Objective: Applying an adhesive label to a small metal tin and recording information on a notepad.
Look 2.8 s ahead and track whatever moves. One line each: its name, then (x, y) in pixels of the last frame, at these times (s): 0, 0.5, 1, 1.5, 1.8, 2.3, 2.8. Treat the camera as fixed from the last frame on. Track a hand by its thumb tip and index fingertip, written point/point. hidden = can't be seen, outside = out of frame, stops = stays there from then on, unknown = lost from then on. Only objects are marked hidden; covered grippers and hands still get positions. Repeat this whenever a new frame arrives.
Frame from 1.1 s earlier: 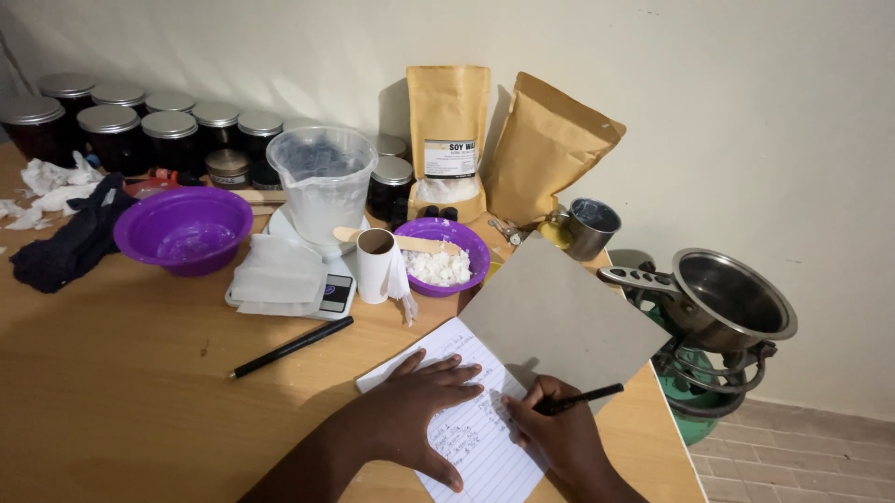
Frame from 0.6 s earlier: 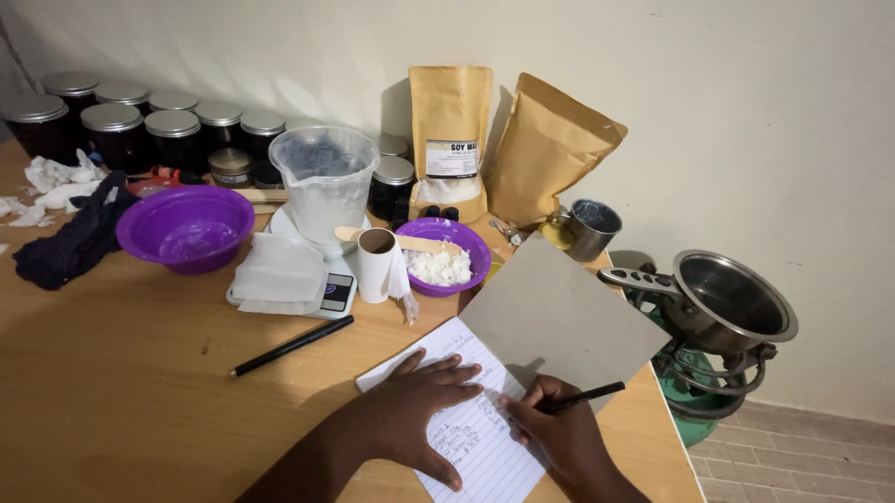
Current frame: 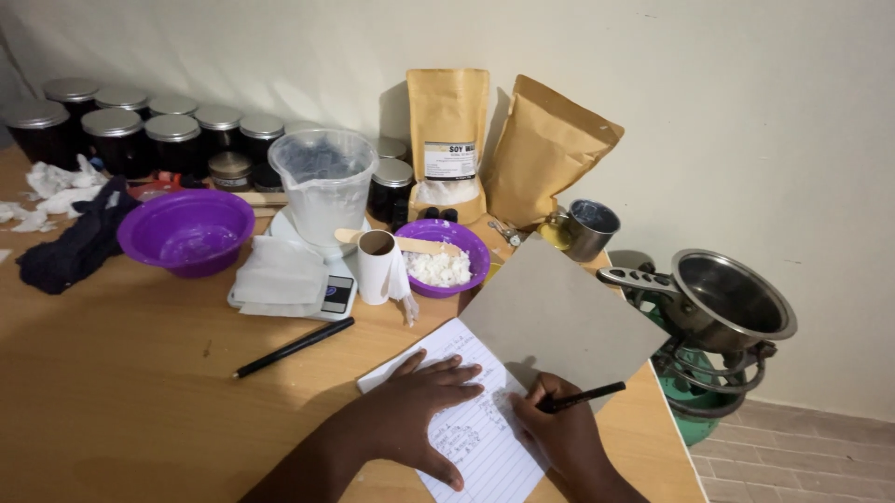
notebook with pink cover: (503, 370) (503, 370) (503, 370) (469, 414) (477, 418) (438, 395) (134, 358)
black pen: (576, 398) (562, 410) (504, 365) hidden hidden hidden hidden
left hand: (456, 494)/(481, 389) (464, 446)/(465, 363) (434, 410)/(387, 364) (384, 298)/(362, 368) (432, 370)/(438, 354) (366, 358)/(330, 329) (61, 378)/(116, 335)
right hand: (509, 394)/(534, 414) (499, 404)/(519, 410) (551, 357)/(543, 364) (550, 372)/(549, 368) (493, 403)/(525, 375) (466, 407)/(476, 360) (424, 363)/(414, 354)

